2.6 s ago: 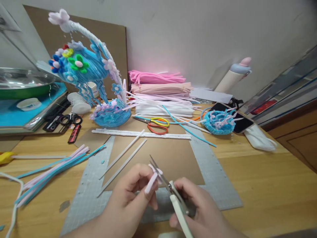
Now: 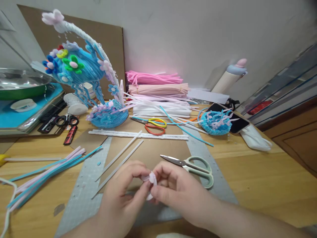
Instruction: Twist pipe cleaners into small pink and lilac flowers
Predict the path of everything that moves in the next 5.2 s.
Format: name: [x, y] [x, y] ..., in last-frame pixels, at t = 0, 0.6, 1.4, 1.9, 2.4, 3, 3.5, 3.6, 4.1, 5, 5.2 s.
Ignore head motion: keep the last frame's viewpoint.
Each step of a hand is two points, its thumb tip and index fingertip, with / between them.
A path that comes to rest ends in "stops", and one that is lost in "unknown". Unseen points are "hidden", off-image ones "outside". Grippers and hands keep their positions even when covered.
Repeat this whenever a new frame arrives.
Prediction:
pale pink pipe cleaner flower: [151, 180] [150, 171] [154, 178] [152, 173] [154, 174] [155, 181] [154, 179] [154, 180] [154, 176] [158, 187] [158, 185]
left hand: [148, 181]/[153, 176] [156, 169]/[152, 170] [154, 178]/[155, 182] [151, 171]/[146, 173] [150, 173]/[149, 178] [152, 177]/[155, 181] [157, 184]/[158, 178] [158, 184]/[157, 181] [153, 181]/[149, 186] [160, 182]/[153, 183] [159, 180]/[151, 182]
right hand: [149, 187]/[153, 186] [158, 175]/[154, 177] [153, 178]/[159, 182] [156, 173]/[152, 181] [153, 173]/[154, 178] [153, 171]/[156, 176] [153, 170]/[158, 174] [153, 171]/[158, 174] [156, 167]/[157, 171] [154, 178]/[160, 180] [157, 177]/[161, 180]

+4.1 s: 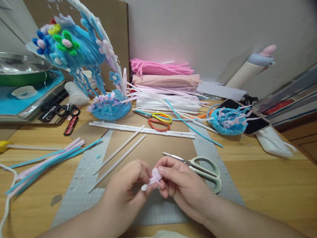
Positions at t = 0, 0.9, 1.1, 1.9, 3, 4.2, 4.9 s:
pale pink pipe cleaner flower: [155, 177] [159, 191] [159, 189] [159, 174] [154, 176] [155, 175] [158, 170]
left hand: [154, 181]/[149, 188] [162, 185]/[153, 185] [160, 184]/[151, 184] [158, 183]/[155, 183] [156, 183]/[157, 181] [159, 174]/[155, 179] [143, 155]/[142, 158]
right hand: [157, 168]/[159, 171] [155, 181]/[161, 182] [159, 180]/[162, 182] [166, 174]/[162, 177] [159, 179]/[157, 186] [154, 177]/[155, 178] [156, 173]/[157, 175]

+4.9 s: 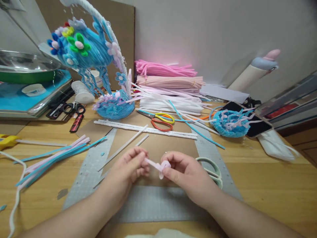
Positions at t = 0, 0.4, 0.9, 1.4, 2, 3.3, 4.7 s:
pale pink pipe cleaner flower: [162, 167] [154, 182] [152, 182] [157, 179] [154, 170] [153, 173] [153, 171]
left hand: [148, 153]/[146, 155] [141, 154]/[138, 154] [142, 156]/[140, 154] [158, 174]/[154, 173] [161, 172]/[157, 175] [157, 167]/[154, 174] [161, 170]/[155, 171]
right hand: [160, 170]/[161, 172] [153, 181]/[157, 182] [149, 183]/[155, 184] [155, 181]/[157, 183] [161, 176]/[158, 180] [161, 179]/[157, 184] [158, 175]/[162, 182]

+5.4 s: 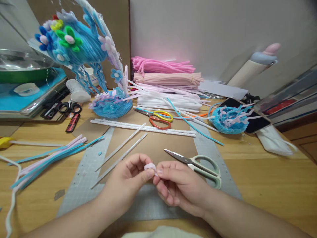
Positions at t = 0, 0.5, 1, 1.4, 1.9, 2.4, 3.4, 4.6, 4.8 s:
left hand: [157, 167]/[153, 168] [159, 169]/[155, 166] [159, 169]/[150, 169] [158, 168]/[152, 167] [159, 168]/[151, 169] [161, 174]/[153, 174] [156, 166]/[153, 167] [158, 168]/[154, 167] [162, 175]/[155, 170]
right hand: [154, 168]/[155, 180] [158, 166]/[160, 176] [161, 162]/[165, 172] [159, 173]/[157, 181] [158, 178]/[157, 184] [158, 175]/[162, 182] [153, 175]/[152, 181] [161, 176]/[154, 176] [159, 177]/[157, 180]

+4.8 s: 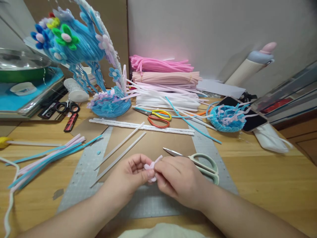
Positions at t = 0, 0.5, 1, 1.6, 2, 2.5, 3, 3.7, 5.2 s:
left hand: [160, 172]/[153, 168] [157, 167]/[155, 168] [159, 169]/[154, 169] [161, 172]/[154, 171] [156, 166]/[150, 166] [154, 163]/[151, 166] [154, 166]/[154, 175] [157, 166]/[151, 171] [154, 163]/[153, 169]
right hand: [157, 174]/[156, 178] [156, 172]/[155, 174] [156, 174]/[156, 178] [153, 169]/[157, 173] [156, 161]/[159, 168] [155, 175]/[150, 176] [157, 175]/[155, 175] [156, 174]/[155, 176] [158, 175]/[152, 177]

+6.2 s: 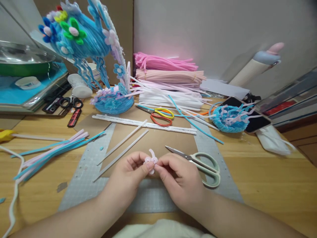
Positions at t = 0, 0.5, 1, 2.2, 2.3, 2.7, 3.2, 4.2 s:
left hand: [157, 160]/[153, 166] [157, 159]/[155, 165] [154, 163]/[154, 162] [159, 164]/[150, 163] [159, 162]/[152, 158] [162, 163]/[155, 167] [159, 164]/[155, 175] [158, 161]/[153, 164]
right hand: [157, 167]/[155, 171] [159, 157]/[160, 166] [157, 166]/[154, 161] [160, 160]/[162, 161] [157, 161]/[161, 163] [155, 165]/[161, 162] [154, 165]/[157, 173] [155, 163]/[156, 162]

